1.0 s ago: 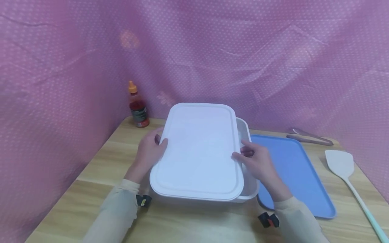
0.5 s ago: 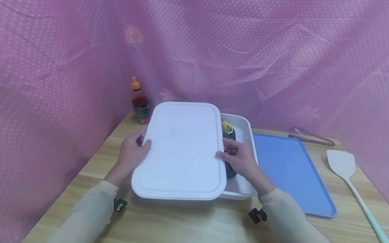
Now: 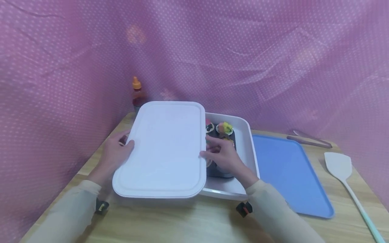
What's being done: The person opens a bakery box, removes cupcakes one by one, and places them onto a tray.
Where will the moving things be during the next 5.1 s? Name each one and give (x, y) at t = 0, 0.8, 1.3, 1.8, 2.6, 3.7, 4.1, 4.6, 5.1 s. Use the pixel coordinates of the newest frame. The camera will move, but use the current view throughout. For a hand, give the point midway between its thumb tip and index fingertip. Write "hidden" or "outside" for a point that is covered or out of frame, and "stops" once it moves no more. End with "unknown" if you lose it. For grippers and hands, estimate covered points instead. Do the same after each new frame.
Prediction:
white rectangular box lid: (163, 146) (145, 149) (141, 153) (139, 155) (138, 156) (131, 159) (126, 163) (130, 166) (134, 165)
left hand: (129, 135) (111, 139) (108, 143) (109, 145) (108, 147) (101, 148) (99, 152) (101, 154) (104, 156)
right hand: (200, 144) (181, 147) (176, 151) (175, 153) (173, 155) (162, 163) (158, 165) (163, 172) (167, 172)

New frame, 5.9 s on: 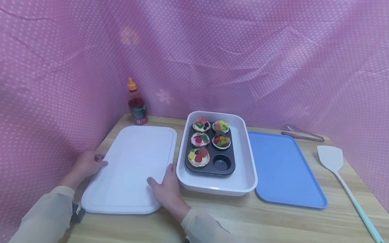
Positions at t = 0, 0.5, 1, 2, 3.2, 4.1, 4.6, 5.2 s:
left hand: (102, 159) (102, 160) (107, 149) (179, 142) (185, 147) (182, 140) stops
right hand: (159, 170) (158, 170) (150, 170) (208, 138) (212, 120) (208, 114) (205, 115) (203, 116)

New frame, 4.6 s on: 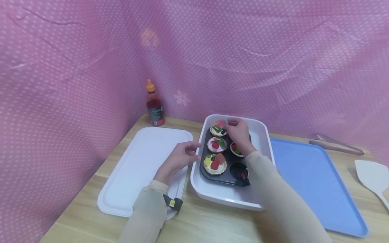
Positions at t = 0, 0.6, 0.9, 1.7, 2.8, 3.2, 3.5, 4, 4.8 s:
right hand: (223, 123) (221, 123) (219, 126) (215, 130) stops

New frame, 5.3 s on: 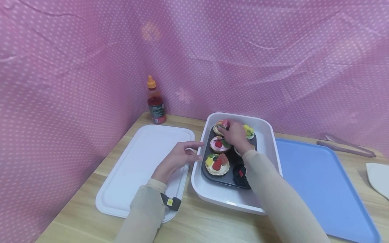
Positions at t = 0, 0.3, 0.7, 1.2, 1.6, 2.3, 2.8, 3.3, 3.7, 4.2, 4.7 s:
right hand: (219, 128) (219, 129) (220, 129) (219, 129) (219, 128) (219, 128) (219, 127) (219, 126) (219, 124) (219, 123) (222, 120)

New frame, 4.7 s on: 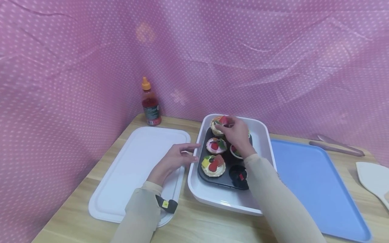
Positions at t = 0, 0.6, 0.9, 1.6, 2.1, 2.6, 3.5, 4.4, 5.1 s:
cream cupcake with red fruit and dark berries: (220, 125) (229, 123) (238, 122) (254, 124) (266, 124) (282, 127) (294, 131) (285, 140) (283, 143)
right hand: (218, 122) (228, 119) (236, 117) (254, 119) (269, 119) (284, 124) (295, 126) (286, 135) (283, 138)

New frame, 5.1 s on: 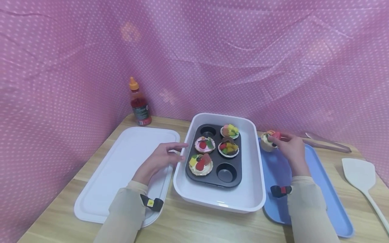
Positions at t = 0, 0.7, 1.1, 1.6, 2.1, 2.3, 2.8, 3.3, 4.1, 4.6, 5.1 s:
right hand: (271, 136) (269, 138) (269, 138) (269, 137) (272, 134) (274, 128) (267, 113) (239, 110) (229, 121) (229, 123) (226, 126)

